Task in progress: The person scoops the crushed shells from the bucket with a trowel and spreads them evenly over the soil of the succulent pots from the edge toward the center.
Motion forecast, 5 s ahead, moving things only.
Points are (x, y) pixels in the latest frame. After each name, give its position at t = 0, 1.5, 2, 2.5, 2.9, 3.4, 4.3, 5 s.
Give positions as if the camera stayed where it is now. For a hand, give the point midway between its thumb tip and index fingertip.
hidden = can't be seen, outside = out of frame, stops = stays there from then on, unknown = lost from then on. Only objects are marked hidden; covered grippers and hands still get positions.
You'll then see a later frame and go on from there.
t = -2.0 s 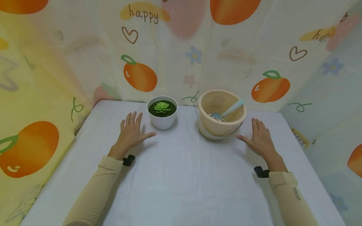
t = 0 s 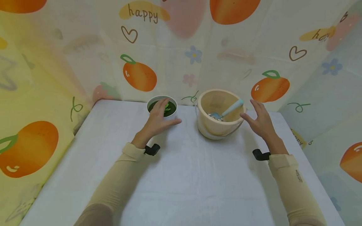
light blue trowel: (226, 112) (226, 112) (226, 112) (226, 112) (225, 110) (219, 108) (223, 109) (215, 105)
left hand: (172, 109) (199, 109) (200, 108) stops

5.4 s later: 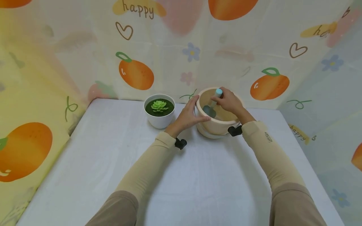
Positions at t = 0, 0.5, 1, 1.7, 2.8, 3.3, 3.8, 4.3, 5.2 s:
light blue trowel: (213, 104) (214, 106) (218, 107) (219, 108) (223, 102) (227, 101) (233, 99) stops
right hand: (210, 98) (208, 98) (212, 102) (216, 100) (228, 91) (236, 90) (242, 89) (244, 88) (247, 89)

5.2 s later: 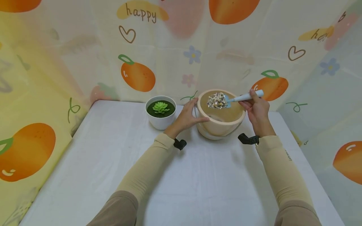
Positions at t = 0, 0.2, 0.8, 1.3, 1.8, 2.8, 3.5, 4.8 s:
light blue trowel: (235, 99) (235, 99) (234, 98) (232, 97) (227, 95) (214, 92) (199, 93) (181, 96)
right hand: (246, 91) (247, 90) (246, 89) (245, 88) (240, 86) (226, 83) (211, 84) (192, 86)

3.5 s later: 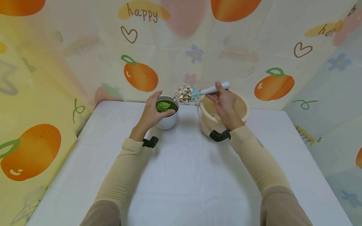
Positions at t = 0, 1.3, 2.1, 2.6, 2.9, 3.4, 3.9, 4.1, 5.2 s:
light blue trowel: (202, 92) (184, 96) (178, 98) (175, 100) (175, 100) (174, 99) (175, 99) (175, 98) (172, 99)
left hand: (166, 101) (154, 105) (153, 108) stops
right hand: (213, 83) (194, 85) (187, 87) (184, 89) (183, 89) (180, 90) (181, 89) (181, 88) (177, 90)

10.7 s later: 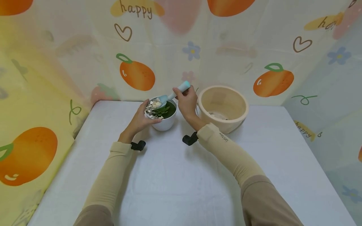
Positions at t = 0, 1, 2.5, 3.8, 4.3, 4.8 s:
right hand: (173, 88) (172, 85) (167, 87) (167, 87) (166, 88) (166, 84)

